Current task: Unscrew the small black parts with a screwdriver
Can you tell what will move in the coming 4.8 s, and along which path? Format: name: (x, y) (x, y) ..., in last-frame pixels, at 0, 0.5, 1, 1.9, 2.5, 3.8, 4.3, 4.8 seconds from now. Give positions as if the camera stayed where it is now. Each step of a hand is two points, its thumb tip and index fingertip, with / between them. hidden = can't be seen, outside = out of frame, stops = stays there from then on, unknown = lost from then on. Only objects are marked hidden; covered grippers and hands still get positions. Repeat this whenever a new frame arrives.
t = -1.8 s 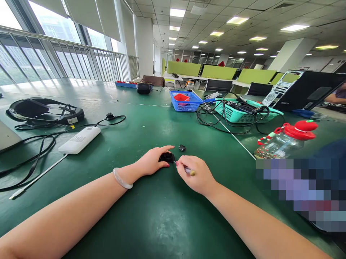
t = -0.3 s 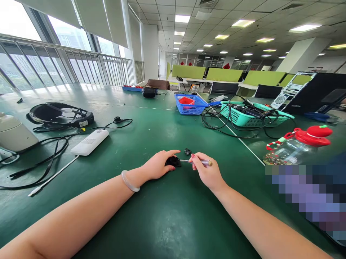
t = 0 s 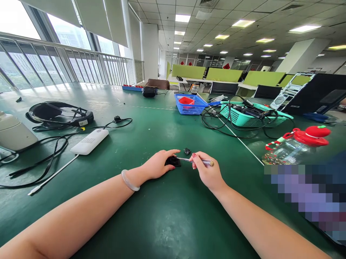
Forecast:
silver screwdriver with gold cap: (196, 161) (197, 161) (204, 153) (210, 152) (208, 152) (206, 153) stops
black square plastic housing: (174, 161) (173, 158) (172, 161) (181, 166) (100, 158) (88, 164) stops
left hand: (174, 167)/(179, 151) (173, 161)/(180, 150) (165, 156)/(169, 154) (186, 170)/(189, 166) (102, 157)/(106, 155) (78, 157)/(87, 153) unknown
right hand: (193, 154)/(191, 163) (196, 152)/(193, 161) (201, 146)/(198, 153) (211, 144)/(207, 152) (210, 144)/(206, 153) (207, 145)/(204, 154) stops

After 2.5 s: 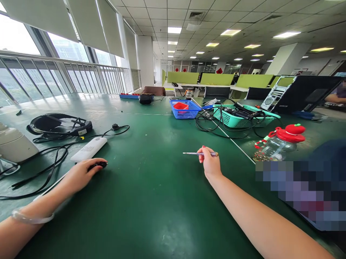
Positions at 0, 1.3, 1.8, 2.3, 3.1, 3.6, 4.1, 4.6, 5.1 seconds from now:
silver screwdriver with gold cap: (201, 154) (198, 154) (198, 155) (198, 155) (197, 156) (188, 166) (183, 182) (186, 173) (185, 169)
black square plastic housing: (99, 165) (88, 171) (88, 171) (88, 171) hidden hidden hidden hidden hidden
black square plastic housing: hidden (75, 176) (75, 176) (80, 174) (87, 171) (156, 166) (168, 164) stops
left hand: (101, 164)/(105, 162) (78, 165)/(87, 161) unknown
right hand: (201, 146)/(198, 154) (199, 147)/(196, 156) (199, 148)/(196, 156) (198, 148)/(195, 156) (197, 148)/(195, 157) (183, 167)/(182, 171) (175, 178)/(178, 184) (179, 169)/(181, 178) (180, 163)/(180, 173)

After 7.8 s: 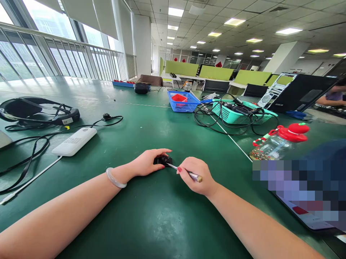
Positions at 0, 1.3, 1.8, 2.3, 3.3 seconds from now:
silver screwdriver with gold cap: (185, 172) (188, 164) (186, 164) (199, 151) (202, 152)
black square plastic housing: (163, 160) (163, 161) (165, 160) (165, 161) (174, 162)
left hand: (164, 166)/(172, 151) (163, 166)/(171, 147) (165, 165)/(172, 148) (155, 154)/(162, 149) (179, 164)/(180, 161)
right hand: (181, 167)/(180, 177) (185, 156)/(183, 169) (180, 159)/(179, 169) (198, 141)/(195, 152) (205, 140)/(199, 152)

